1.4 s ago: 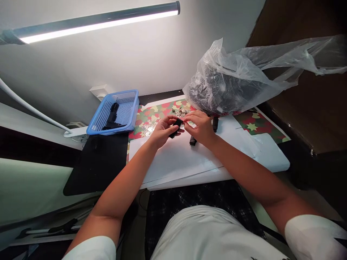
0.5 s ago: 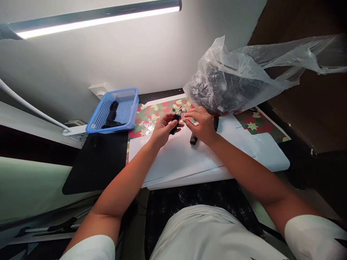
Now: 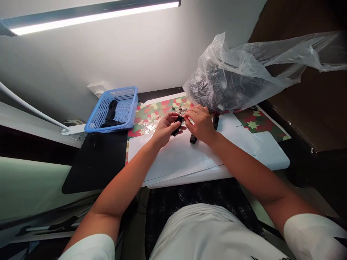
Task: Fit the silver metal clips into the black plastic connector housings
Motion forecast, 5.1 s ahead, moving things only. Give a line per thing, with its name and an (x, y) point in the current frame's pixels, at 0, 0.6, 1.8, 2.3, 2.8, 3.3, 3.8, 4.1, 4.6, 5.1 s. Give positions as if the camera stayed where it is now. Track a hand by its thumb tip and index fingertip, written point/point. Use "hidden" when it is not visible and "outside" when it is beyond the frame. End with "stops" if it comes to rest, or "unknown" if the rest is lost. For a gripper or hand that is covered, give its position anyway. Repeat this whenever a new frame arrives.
left hand: (180, 122)/(178, 116) (179, 121)/(178, 115) (178, 124)/(180, 119) (178, 122)/(180, 120) (178, 118)/(178, 118) (185, 127)/(186, 126) (185, 126)/(186, 126) (185, 127)/(187, 126) (186, 128)/(188, 128) (187, 128)/(189, 128)
right hand: (185, 118)/(184, 120) (185, 118)/(185, 119) (184, 118)/(181, 121) (184, 119)/(180, 121) (217, 84)/(209, 88) (247, 149)/(244, 139) (250, 132)/(250, 130) (243, 123)/(245, 122) (243, 120)/(246, 116) (250, 120)/(245, 111)

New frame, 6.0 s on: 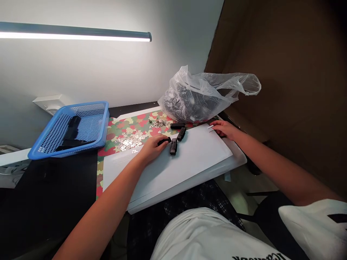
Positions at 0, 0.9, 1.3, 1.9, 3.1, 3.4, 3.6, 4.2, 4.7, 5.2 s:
black plastic connector housing: (165, 141) (153, 138) (156, 138) (158, 139) (158, 142) (159, 142) (159, 142) (159, 142) (159, 141) (158, 138)
small white sticker: (210, 128) (162, 135) (163, 135) (159, 141) (161, 141) (161, 141) (161, 141) (161, 142) (160, 139) (160, 138)
left hand: (168, 142)/(170, 142) (154, 133)/(157, 131) (157, 133)/(159, 131) (160, 135)/(160, 133) (163, 135)/(163, 134) (162, 135)/(163, 134) (162, 135)/(163, 135) (162, 135)/(164, 135) (161, 134)/(163, 133) (157, 131)/(161, 131)
right hand: (210, 128)/(211, 125) (167, 133)/(166, 134) (164, 135)/(165, 133) (160, 139)/(161, 139) (162, 138)/(162, 140) (162, 138)/(162, 140) (161, 138)/(162, 140) (162, 138)/(162, 140) (159, 139)/(161, 130) (162, 127)/(159, 129)

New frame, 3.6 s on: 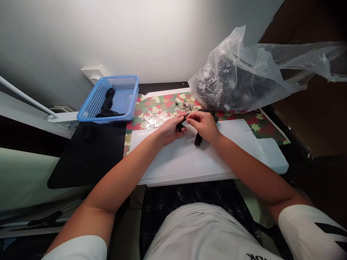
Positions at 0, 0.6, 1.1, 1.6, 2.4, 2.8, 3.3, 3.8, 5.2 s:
black plastic connector housing: (216, 119) (216, 119) (216, 119) (214, 119) (212, 118) (193, 116) (193, 119) stops
left hand: (187, 116)/(187, 117) (187, 117)/(189, 116) (186, 115)/(188, 115) (183, 111)/(186, 112) (188, 111)/(189, 112) (193, 119)/(194, 112) (193, 122)/(195, 117) (193, 123)/(196, 119) (191, 120)/(195, 117)
right hand: (186, 120)/(186, 122) (187, 119)/(186, 122) (183, 120)/(186, 111) (189, 107)/(185, 109) (210, 119)/(201, 119) (230, 124)/(233, 114) (258, 129)/(258, 122) (253, 117)/(253, 110) (247, 129)/(242, 126)

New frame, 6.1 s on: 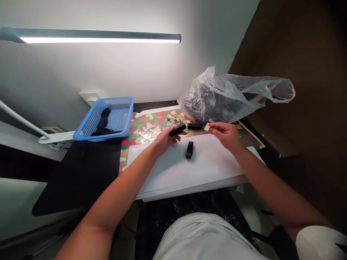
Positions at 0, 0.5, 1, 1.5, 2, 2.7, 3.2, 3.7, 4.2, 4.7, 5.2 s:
black plastic connector housing: (178, 130) (175, 130) (177, 129) (178, 129) (178, 129) (178, 129) (178, 128) (184, 126) hidden hidden hidden
small white sticker: (207, 127) (183, 125) (181, 129) (180, 131) (180, 131) (180, 131) (180, 131) (185, 125) hidden hidden hidden
left hand: (177, 125)/(184, 127) (181, 135)/(178, 125) (184, 137)/(180, 125) (184, 137)/(181, 125) (184, 137)/(180, 125) (185, 137)/(181, 125) (185, 137)/(181, 125) (183, 135)/(180, 123) (188, 160)/(195, 144) (189, 157)/(195, 142) (189, 159)/(197, 144)
right hand: (210, 128)/(208, 125) (183, 124)/(186, 124) (181, 128)/(183, 129) (180, 128)/(182, 130) (180, 128)/(182, 130) (181, 129)/(182, 130) (182, 129)/(183, 128) (191, 113)/(187, 115) (245, 112)/(243, 115) (236, 134)/(237, 130) (234, 126)/(235, 123)

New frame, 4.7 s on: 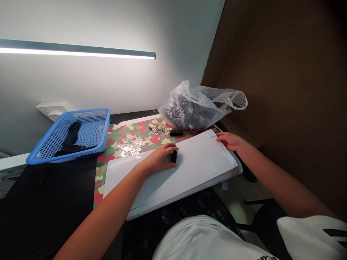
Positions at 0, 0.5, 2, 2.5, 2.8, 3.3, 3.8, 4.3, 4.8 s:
black plastic connector housing: (173, 156) (175, 158) (173, 153) (159, 142) (160, 144) (161, 143) (159, 145) stops
small white sticker: hidden hidden (211, 134) (167, 135) (166, 143) (166, 144) (166, 142) (162, 145) (162, 146)
left hand: (174, 166)/(179, 150) (175, 168)/(181, 153) (176, 162)/(178, 145) (167, 151)/(162, 131) (167, 154)/(158, 127) (167, 152)/(161, 128) (162, 141)/(161, 136) (163, 137)/(163, 138) (163, 138)/(164, 138)
right hand: (214, 139)/(214, 135) (211, 132)/(212, 129) (212, 135)/(213, 132) (168, 135)/(169, 133) (166, 141)/(166, 139) (167, 142)/(166, 141) (165, 143)/(166, 139) (162, 144)/(163, 140) (163, 144)/(164, 142)

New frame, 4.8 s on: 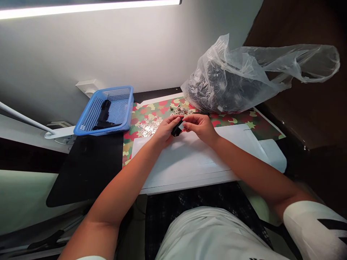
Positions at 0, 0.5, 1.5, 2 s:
right hand: (182, 124)/(183, 122) (181, 125)/(183, 124) (182, 124)/(181, 124) (180, 124)/(181, 115)

